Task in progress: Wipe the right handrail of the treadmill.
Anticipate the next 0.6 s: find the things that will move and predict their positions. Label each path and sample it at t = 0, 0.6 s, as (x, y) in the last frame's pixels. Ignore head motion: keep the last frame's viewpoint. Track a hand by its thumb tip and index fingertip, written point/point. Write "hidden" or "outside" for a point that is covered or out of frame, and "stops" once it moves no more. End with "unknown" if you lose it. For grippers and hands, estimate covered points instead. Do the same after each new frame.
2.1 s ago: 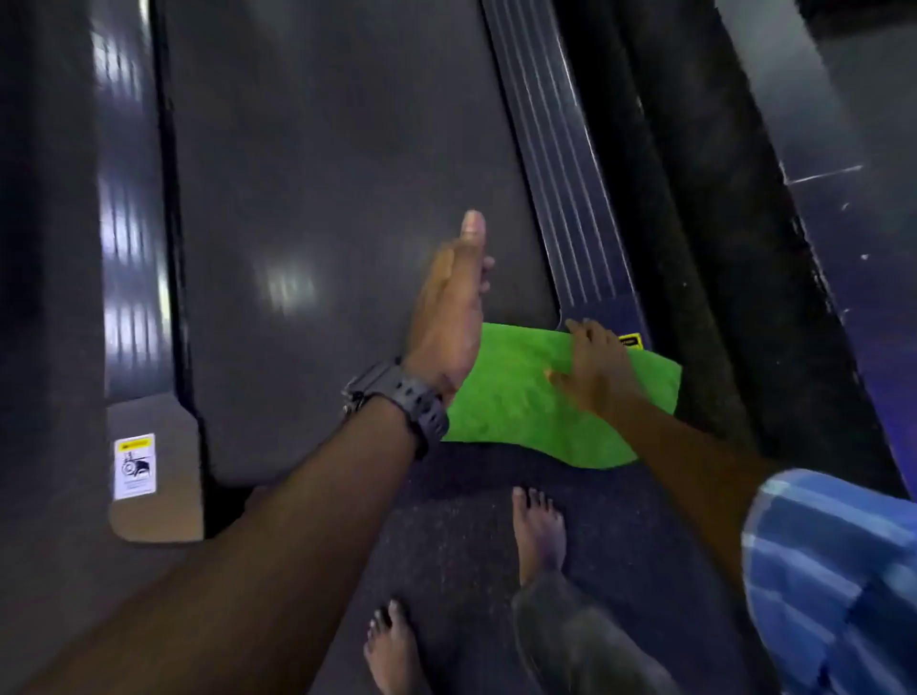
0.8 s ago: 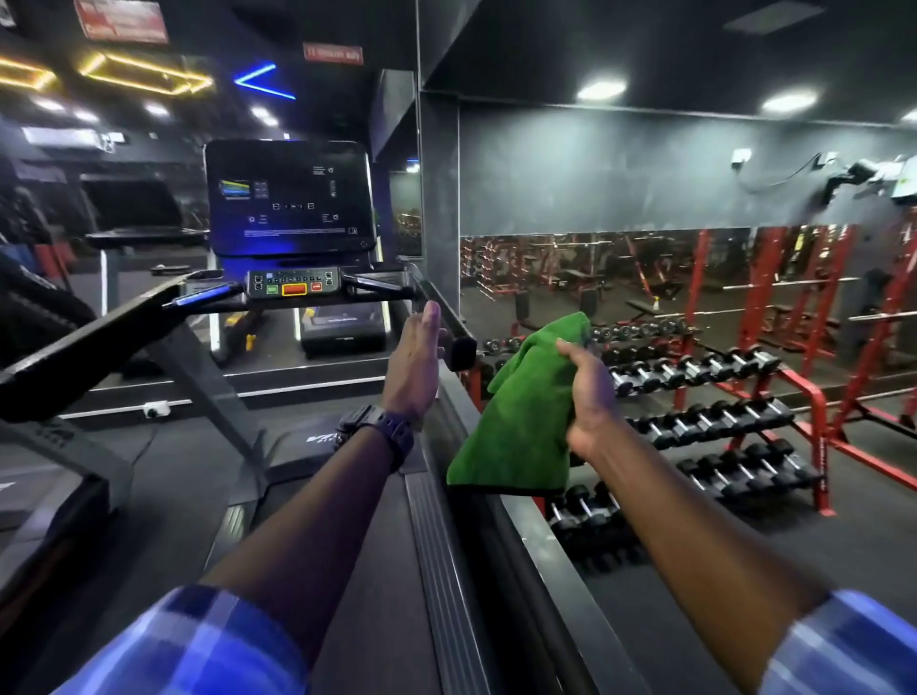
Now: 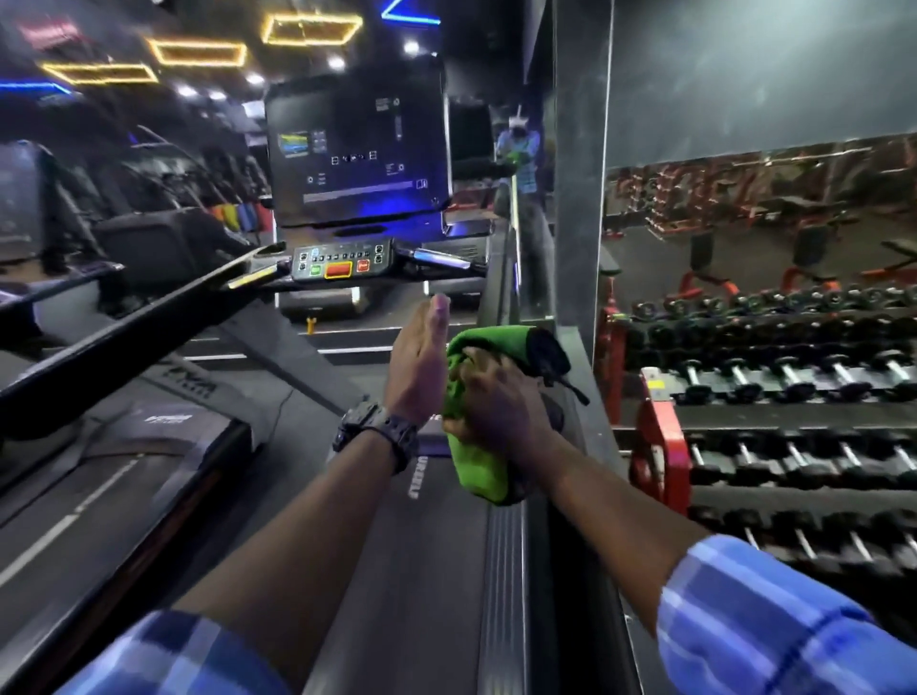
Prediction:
green cleaning cloth: (494, 401) (473, 407)
left hand: (435, 295)/(456, 306) (461, 273)/(478, 291)

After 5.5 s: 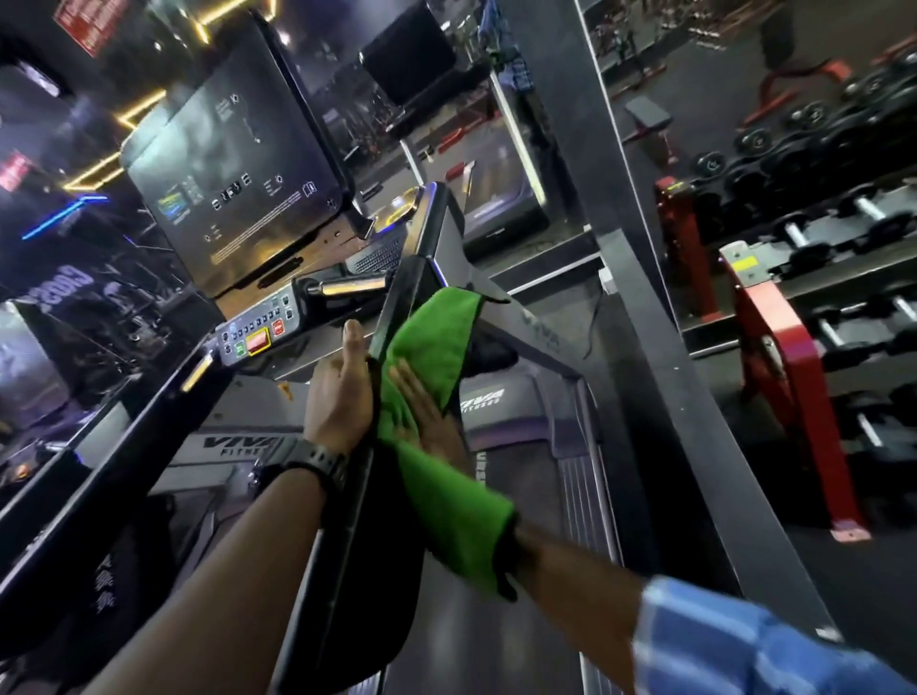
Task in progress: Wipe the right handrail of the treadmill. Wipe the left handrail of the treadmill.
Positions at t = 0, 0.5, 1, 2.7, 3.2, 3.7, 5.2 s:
green cleaning cloth: (441, 430) (432, 404) (416, 270) hidden hidden (361, 631) (306, 549)
left hand: (350, 319)/(380, 375) (330, 314)/(379, 366) (330, 312)/(377, 358) (298, 349)/(376, 389) unknown
right hand: (417, 457)/(415, 421) (388, 409)/(404, 358) (390, 260)/(394, 235) unknown

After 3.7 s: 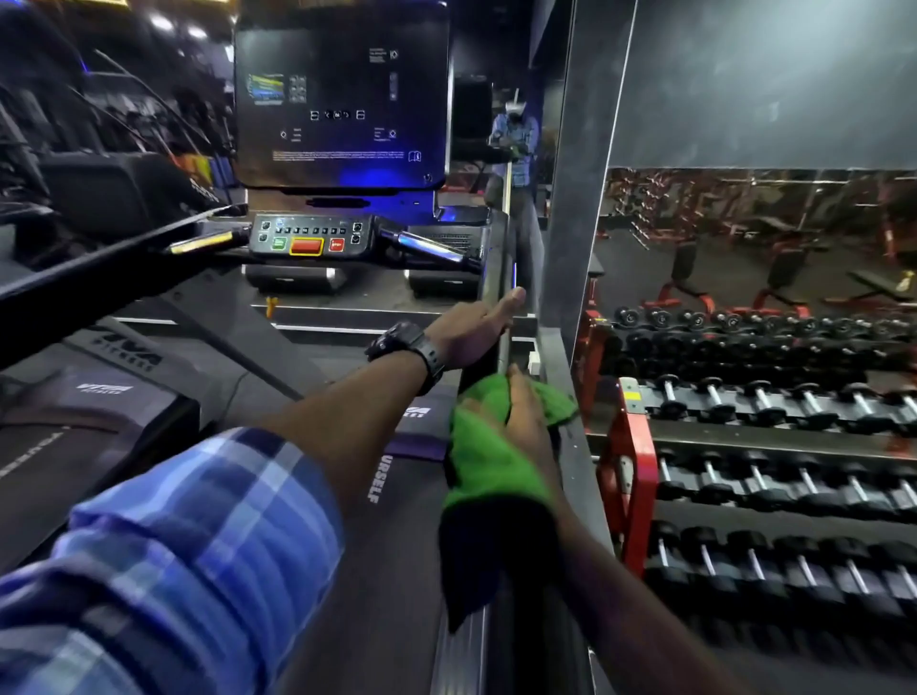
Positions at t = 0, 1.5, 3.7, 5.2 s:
green cleaning cloth: (499, 466) (444, 402) (462, 433) (478, 298)
left hand: (522, 285)/(508, 341) (491, 299)/(500, 325) (491, 274)/(496, 292) (486, 257)/(504, 267)
right hand: (453, 414)/(505, 368) (442, 380)/(488, 321) (454, 431)/(461, 416) (473, 304)/(501, 262)

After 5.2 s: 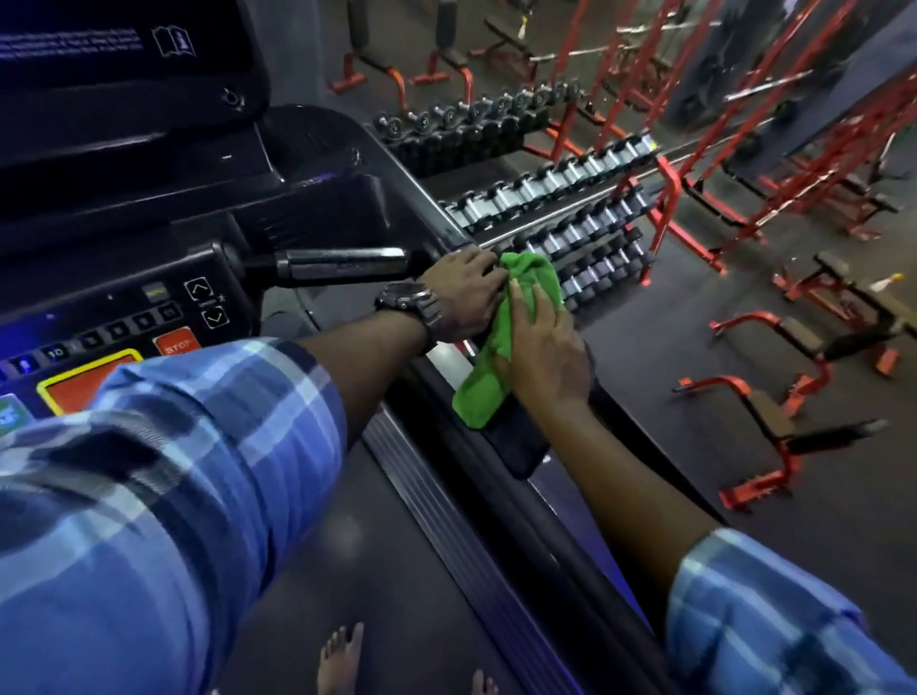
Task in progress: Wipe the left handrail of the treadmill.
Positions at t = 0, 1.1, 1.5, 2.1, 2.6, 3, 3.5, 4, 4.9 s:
green cleaning cloth: (513, 351) (508, 335) (443, 280) (418, 234) (338, 149) (324, 156) (305, 175) (302, 154) (350, 239)
left hand: (505, 294)/(495, 280) (437, 248)/(442, 228) (441, 226)/(436, 219) (385, 186)/(376, 181) (320, 173)/(306, 181) (314, 208)/(290, 198) (294, 221)/(258, 223) (295, 194)/(262, 225) (292, 181)/(270, 228)
right hand: (505, 358)/(519, 291) (522, 349)/(517, 289) (444, 257)/(457, 211) (407, 217)/(425, 185) (311, 128)/(322, 119) (301, 141)/(297, 126) (299, 221)/(282, 132) (271, 181)/(288, 123) (374, 311)/(348, 266)

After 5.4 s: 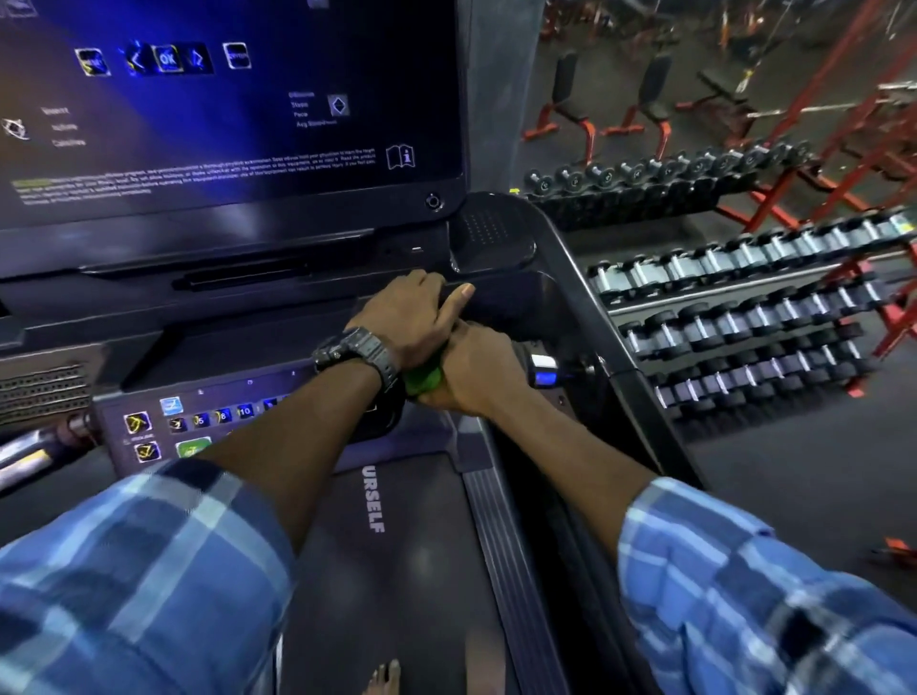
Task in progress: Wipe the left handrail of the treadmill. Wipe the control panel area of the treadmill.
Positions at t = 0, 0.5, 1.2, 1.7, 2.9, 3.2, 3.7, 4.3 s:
green cleaning cloth: (427, 377) (445, 376) (490, 359) (494, 360) (195, 356) (255, 346) (203, 359) (58, 390)
left hand: (468, 287)/(444, 305) (476, 292)/(446, 309) (475, 291)/(448, 317) (476, 294)/(450, 307) (180, 409)/(155, 375) (131, 421)/(118, 366) (108, 421)/(110, 380) (9, 483)/outside
right hand: (409, 374)/(430, 329) (441, 390)/(444, 332) (481, 399)/(482, 333) (494, 405)/(492, 332) (115, 371)/(171, 334) (189, 351)/(240, 323) (141, 354)/(194, 332) outside/(40, 420)

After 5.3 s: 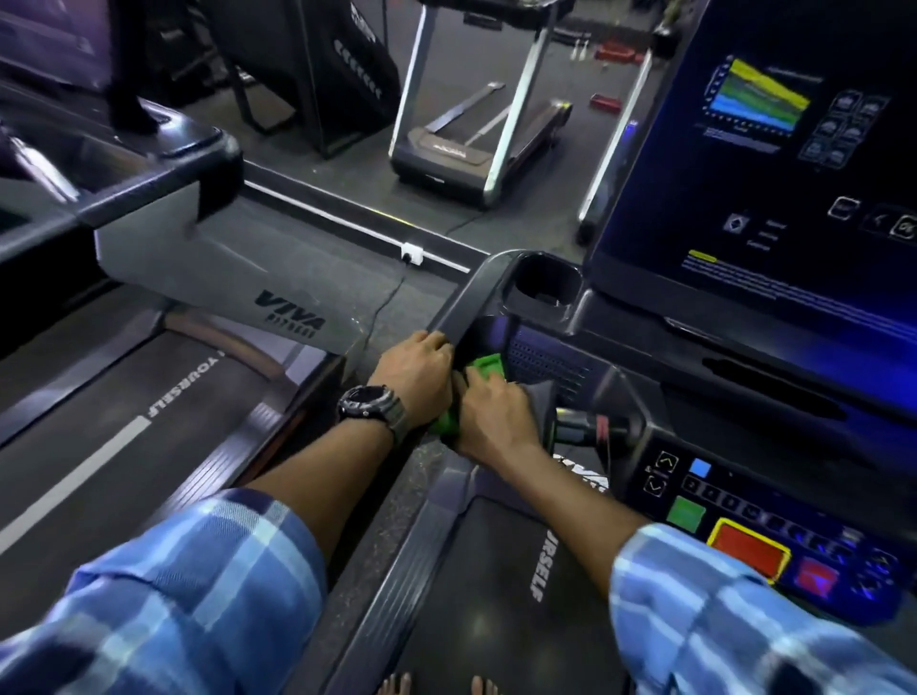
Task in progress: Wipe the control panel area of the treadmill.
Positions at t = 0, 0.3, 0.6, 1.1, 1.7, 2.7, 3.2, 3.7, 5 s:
green cleaning cloth: (487, 394) (539, 408) (488, 387) (551, 410) (539, 365) (530, 294) (524, 280) (524, 283) (507, 331)
left hand: (445, 372)/(441, 369) (446, 369)/(439, 365) (447, 373)/(441, 369) (468, 357)/(460, 350) (488, 325)/(466, 330) (507, 283)/(483, 294) (517, 293)/(499, 298) (500, 298)/(492, 302) (473, 312)/(458, 317)
right hand: (449, 437)/(462, 400) (536, 466)/(531, 394) (470, 437)/(464, 409) (532, 426)/(543, 381) (575, 393)/(533, 384) (512, 294)/(534, 265) (536, 264)/(539, 268) (505, 260)/(540, 276) (497, 376)/(495, 321)

